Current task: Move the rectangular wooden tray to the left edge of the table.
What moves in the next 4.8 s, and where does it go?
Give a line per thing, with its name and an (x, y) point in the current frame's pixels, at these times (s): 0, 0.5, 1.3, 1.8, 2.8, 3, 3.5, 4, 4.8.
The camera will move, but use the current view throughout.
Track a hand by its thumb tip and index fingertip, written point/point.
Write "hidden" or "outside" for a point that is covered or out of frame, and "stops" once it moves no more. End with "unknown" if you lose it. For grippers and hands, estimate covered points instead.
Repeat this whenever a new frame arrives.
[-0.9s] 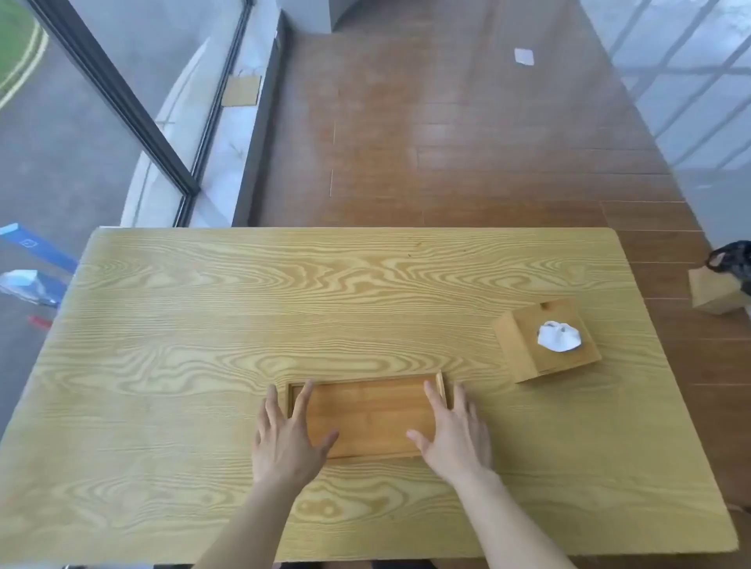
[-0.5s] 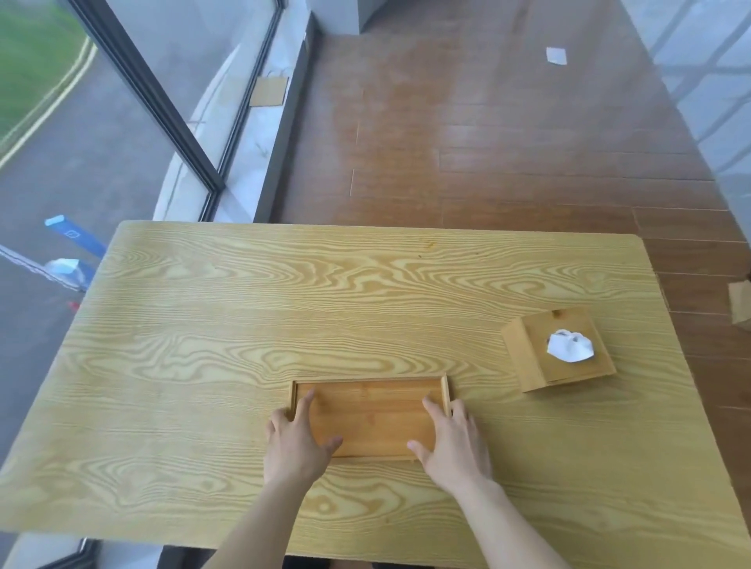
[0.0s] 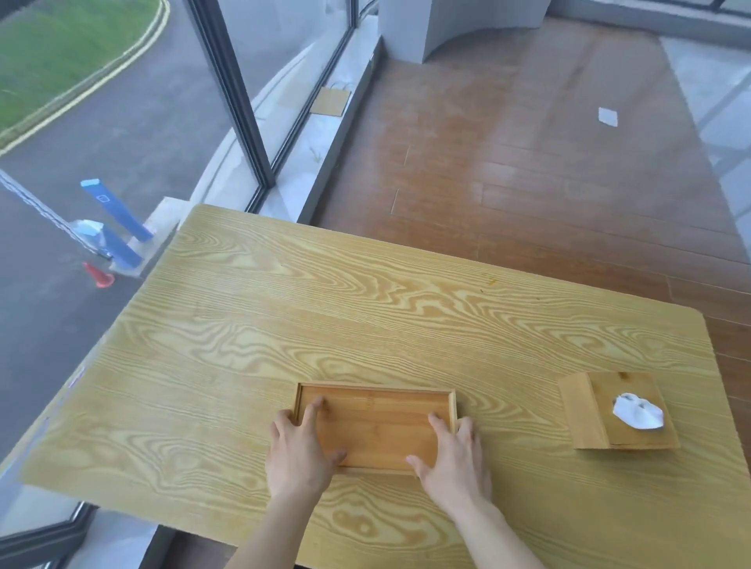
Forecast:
rectangular wooden tray: (374, 428) (235, 377) (145, 350) (153, 340) (144, 336) (144, 335) (144, 336) (143, 335) (172, 312)
left hand: (345, 449)/(320, 395) (213, 409)/(170, 376) (140, 396)/(103, 381) (165, 374)/(140, 346) (154, 364)/(124, 343) (153, 365)/(125, 343) (151, 364)/(122, 343) (149, 364)/(122, 344) (159, 321)/(127, 284)
right hand: (408, 453)/(435, 407) (269, 372)/(290, 336) (161, 318)/(179, 291) (189, 353)/(187, 323) (172, 338)/(176, 317) (171, 338)/(175, 316) (171, 338)/(176, 317) (170, 335)/(173, 313) (173, 307)/(200, 252)

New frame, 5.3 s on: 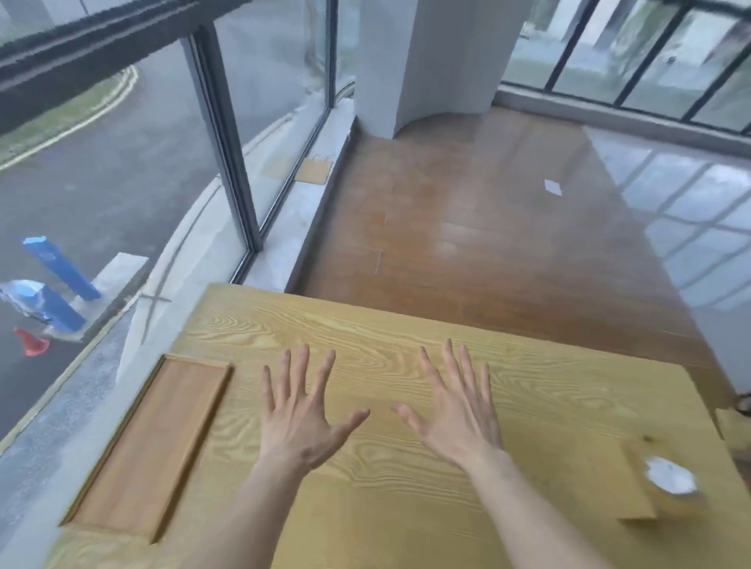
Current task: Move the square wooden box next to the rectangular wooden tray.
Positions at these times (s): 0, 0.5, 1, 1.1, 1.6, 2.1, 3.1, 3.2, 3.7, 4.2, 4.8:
square wooden tissue box: (652, 479) (652, 479) (652, 479) (652, 479) (653, 479) (624, 461) (331, 337) (292, 329) (216, 306) (211, 308) (213, 291)
left hand: (367, 406)/(328, 345) (595, 456)/(546, 383) (679, 469)/(621, 422) (669, 466)/(608, 431) (650, 475)/(608, 456) (616, 453)/(587, 438) (300, 327)/(295, 329) (261, 319)/(257, 322) (177, 316)/(192, 294) (185, 319)/(175, 292) (195, 303)/(183, 278)
right hand: (397, 400)/(425, 344) (646, 453)/(668, 409) (731, 460)/(742, 453) (723, 461)/(729, 455) (688, 477)/(682, 468) (661, 463)/(663, 456) (349, 340)/(361, 334) (308, 332)/(321, 326) (231, 325)/(216, 298) (216, 328)/(245, 301) (220, 309)/(231, 290)

